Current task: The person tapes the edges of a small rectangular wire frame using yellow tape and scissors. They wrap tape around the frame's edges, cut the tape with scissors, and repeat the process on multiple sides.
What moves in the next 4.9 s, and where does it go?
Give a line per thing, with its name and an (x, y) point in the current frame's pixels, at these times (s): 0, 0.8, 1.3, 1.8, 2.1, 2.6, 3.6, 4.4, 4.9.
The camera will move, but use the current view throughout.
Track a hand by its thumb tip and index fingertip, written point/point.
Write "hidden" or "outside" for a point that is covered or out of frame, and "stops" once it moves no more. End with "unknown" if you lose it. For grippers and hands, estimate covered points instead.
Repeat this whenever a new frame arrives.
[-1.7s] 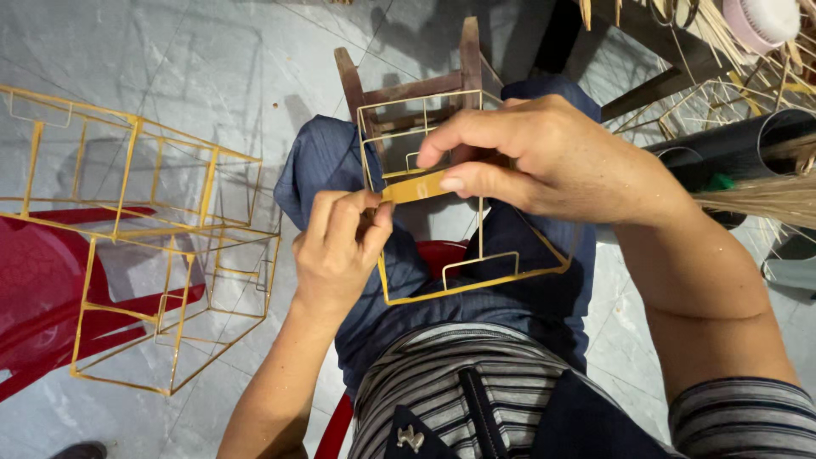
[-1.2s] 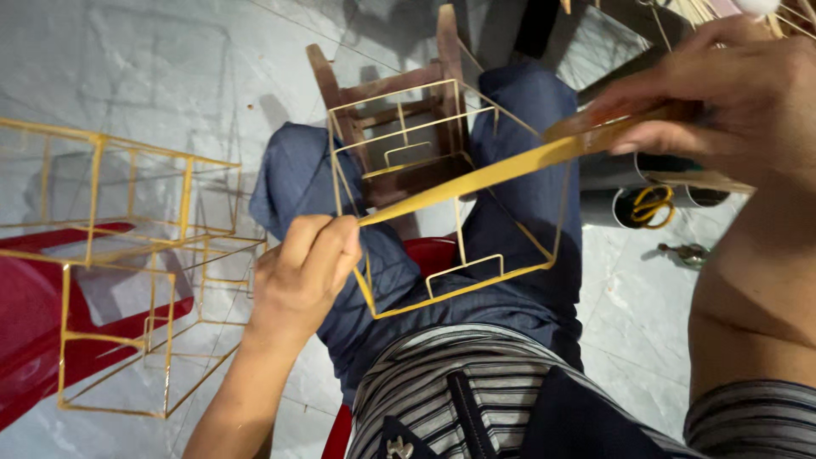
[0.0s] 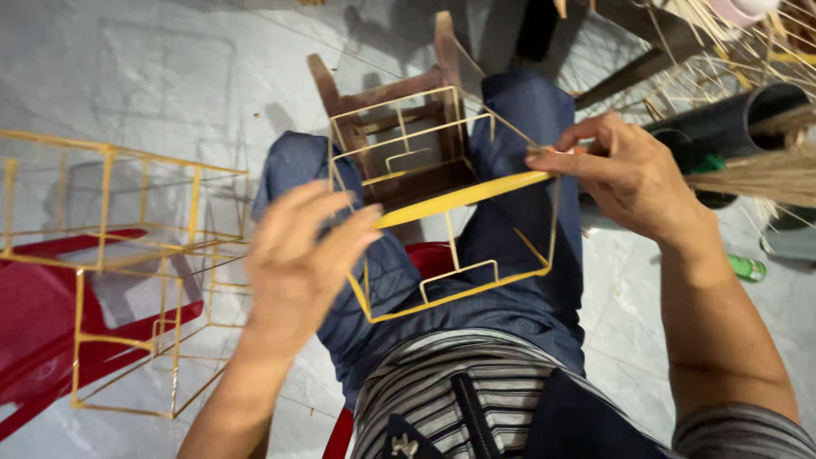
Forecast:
rectangular wire frame: (440, 204) (446, 196) (467, 184) (402, 241) (436, 203) (468, 218) (488, 211) (489, 211) (427, 198)
roll of yellow tape: (567, 153) (547, 166) (590, 152) (521, 214) (511, 202) (509, 315) (539, 332) (505, 315) (354, 219)
left hand: (374, 239)/(367, 218) (486, 197)/(497, 165) (583, 167)/(562, 144) (517, 262)/(471, 251) (434, 258)/(407, 220) (138, 38)/(136, 51) (327, 118)/(321, 110) (290, 131)/(282, 129) (290, 227)/(295, 206)
right hand: (567, 171)/(537, 158) (557, 151)/(557, 142) (587, 156)/(578, 155) (531, 246)/(524, 193) (505, 246)/(530, 187) (520, 367)/(555, 293) (545, 388)/(578, 310) (498, 357)/(541, 295) (341, 241)/(387, 211)

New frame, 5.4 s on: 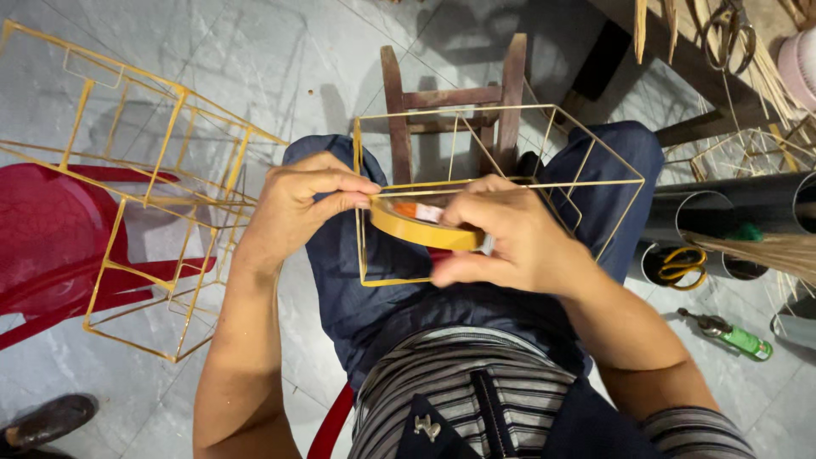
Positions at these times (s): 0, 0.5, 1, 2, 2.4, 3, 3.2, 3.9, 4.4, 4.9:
rectangular wire frame: (485, 189) (477, 198) (484, 196) (485, 193) (479, 193) (491, 189) (502, 188) (502, 188) (497, 191) (496, 191)
roll of yellow tape: (426, 222) (673, 188) (654, 177) (644, 170) (624, 184) (631, 196) stops
left hand: (367, 200)/(371, 185) (338, 202)/(338, 192) (338, 195)/(338, 189) (354, 194)/(358, 186) (449, 185)/(423, 191) (314, 221)/(315, 216) (335, 233)/(336, 229) (341, 238)/(343, 235) (348, 239)/(350, 238) (348, 240)/(350, 240)
right hand: (442, 279)/(455, 229) (662, 205)/(691, 193) (628, 176)/(663, 187) (626, 177)/(622, 170) (609, 182)/(618, 174) (641, 185)/(647, 180) (648, 184)/(652, 181) (645, 181)/(651, 177) stops

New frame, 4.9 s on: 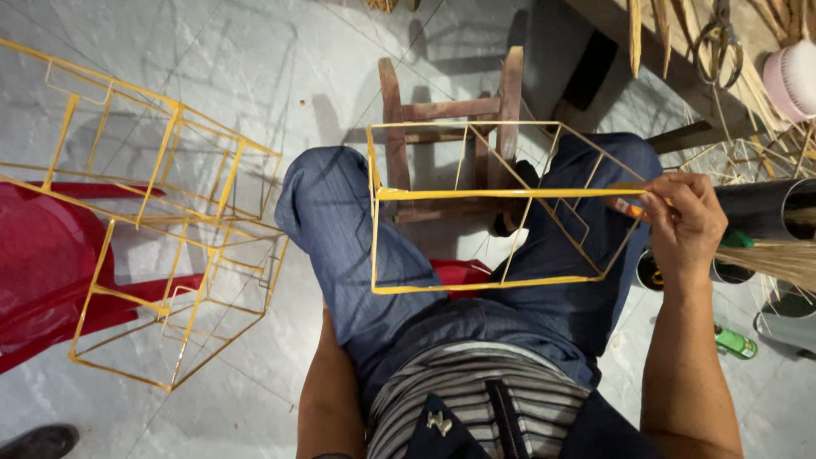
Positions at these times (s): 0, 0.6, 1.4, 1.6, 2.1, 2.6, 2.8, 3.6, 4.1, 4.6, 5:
rectangular wire frame: (500, 204) (497, 206) (483, 206) (479, 207) (477, 201) (535, 245) (541, 236) (478, 230) (486, 229) stops
roll of yellow tape: (631, 207) (628, 204) (624, 204) (627, 203) (647, 203) (564, 275) (530, 267) (694, 225) (652, 203) (679, 200) (625, 193)
left hand: (346, 254)/(349, 254) (344, 254)/(347, 256) (222, 155)/(226, 155) (451, 168)/(461, 163) (631, 200)/(605, 199) (541, 291)/(506, 250) (492, 259)/(479, 232) (398, 255)/(395, 250) (390, 244)/(390, 245) (392, 243)/(392, 245) (404, 241)/(408, 239)
right hand: (644, 193)/(649, 192) (640, 192)/(648, 192) (631, 193)/(633, 183) (629, 193)/(631, 172) (633, 215)/(651, 200) (592, 268)/(607, 244) (548, 273)/(573, 248) (658, 268)/(678, 231) (633, 220)/(660, 201) (661, 224)/(690, 206) (613, 217)/(618, 185)

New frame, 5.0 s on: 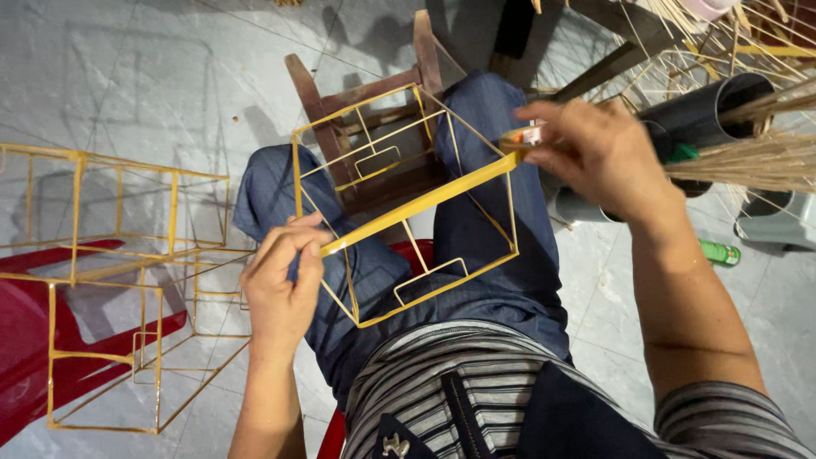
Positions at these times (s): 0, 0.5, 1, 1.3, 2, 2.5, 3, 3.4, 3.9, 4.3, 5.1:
rectangular wire frame: (402, 204) (410, 206) (403, 201) (367, 231) (398, 192) (397, 195) (393, 193) (396, 193) (389, 189) (395, 189) (390, 183)
roll of yellow tape: (529, 138) (523, 170) (521, 160) (490, 191) (346, 215) (568, 127) (566, 139) (550, 134) (544, 160) (544, 160) (547, 149)
left hand: (317, 240)/(322, 236) (394, 217)/(374, 221) (505, 165)/(489, 157) (475, 248)/(442, 224) (281, 231)/(274, 217) (268, 238)/(262, 229) (253, 236)/(253, 233) (263, 232)/(262, 221) (389, 203)/(378, 199) (401, 189)/(388, 165) (515, 153)/(499, 153)
right hand: (525, 165)/(520, 132) (501, 177)/(498, 163) (524, 182)/(514, 135) (496, 185)/(502, 166) (363, 239)/(377, 205) (557, 172)/(571, 132) (549, 149)/(571, 134) (536, 142)/(544, 124) (423, 197)/(420, 182) (443, 181)/(433, 157) (622, 67)/(589, 69)

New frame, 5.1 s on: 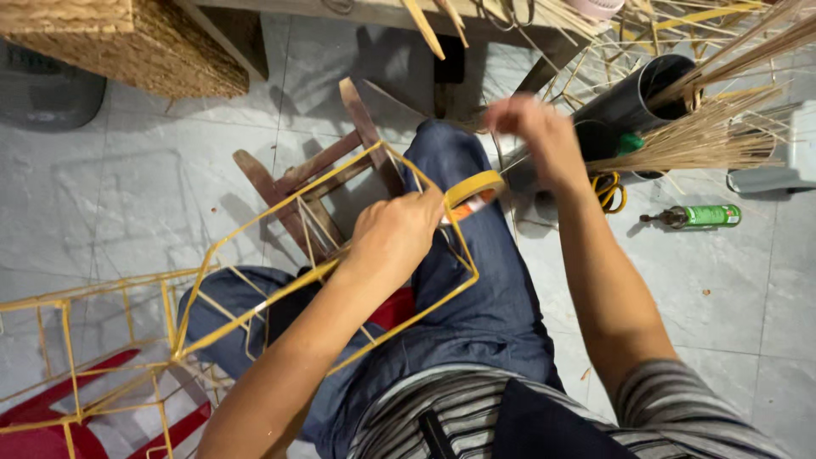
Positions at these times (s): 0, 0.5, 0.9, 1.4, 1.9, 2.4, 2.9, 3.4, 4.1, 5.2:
rectangular wire frame: (331, 268) (325, 282) (321, 282) (322, 276) (314, 276) (313, 280) (318, 282) (207, 217) (308, 259) (333, 272)
roll of yellow tape: (472, 196) (444, 195) (452, 196) (475, 134) (497, 141) (498, 74) (192, 145) (24, 355) (117, 280) (237, 320)
large dark metal scissors: (506, 13) (530, 83) (550, 140) (575, 214) (508, 237) (513, 221) (455, 159) (322, 254) (437, 210) (383, 153)
left hand: (441, 209)/(428, 211) (442, 182)/(428, 175) (454, 197)/(449, 190) (450, 173)/(449, 157) (458, 172)/(470, 150) (469, 124)/(475, 101) (244, 204)/(207, 188) (108, 367)/(69, 365) (169, 285)/(145, 279) (275, 337)/(254, 325)

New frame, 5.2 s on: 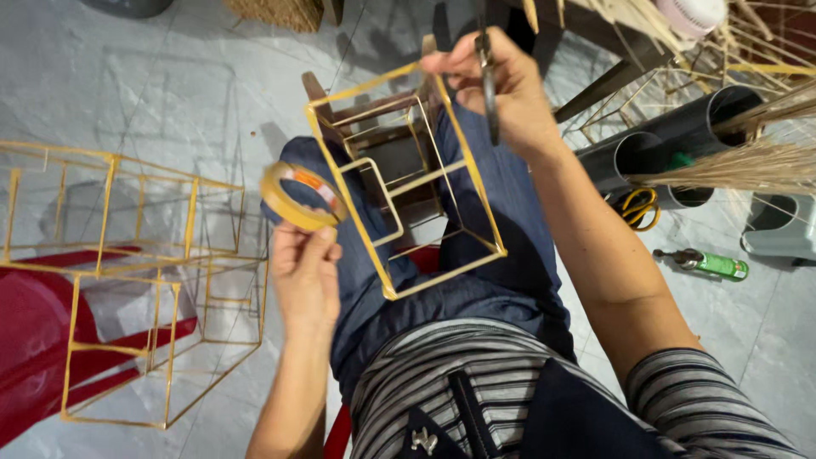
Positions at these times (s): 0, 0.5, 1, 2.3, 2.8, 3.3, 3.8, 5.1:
rectangular wire frame: (405, 179) (384, 159) (384, 159) (391, 167) (420, 141) (433, 134) (441, 124) (396, 159)
roll of yellow tape: (303, 196) (423, 190) (448, 152) (496, 147) (455, 137) stops
large dark metal scissors: (487, 77) (500, 109) (528, 96) (542, 107) (383, 308) (308, 345) (312, 329) (522, 152)
left hand: (325, 232)/(308, 214) (400, 276)/(412, 225) (363, 185)/(358, 159) (376, 187)/(368, 164) (356, 343)/(343, 369) outside (334, 457)/outside (423, 174)/(418, 147)
right hand: (451, 93)/(458, 62) (477, 168)/(456, 105) (501, 140)/(485, 107) (515, 129)/(511, 95) (357, 338)/(330, 318) (349, 397)/(334, 379) (352, 380)/(333, 359) (490, 206)/(474, 181)

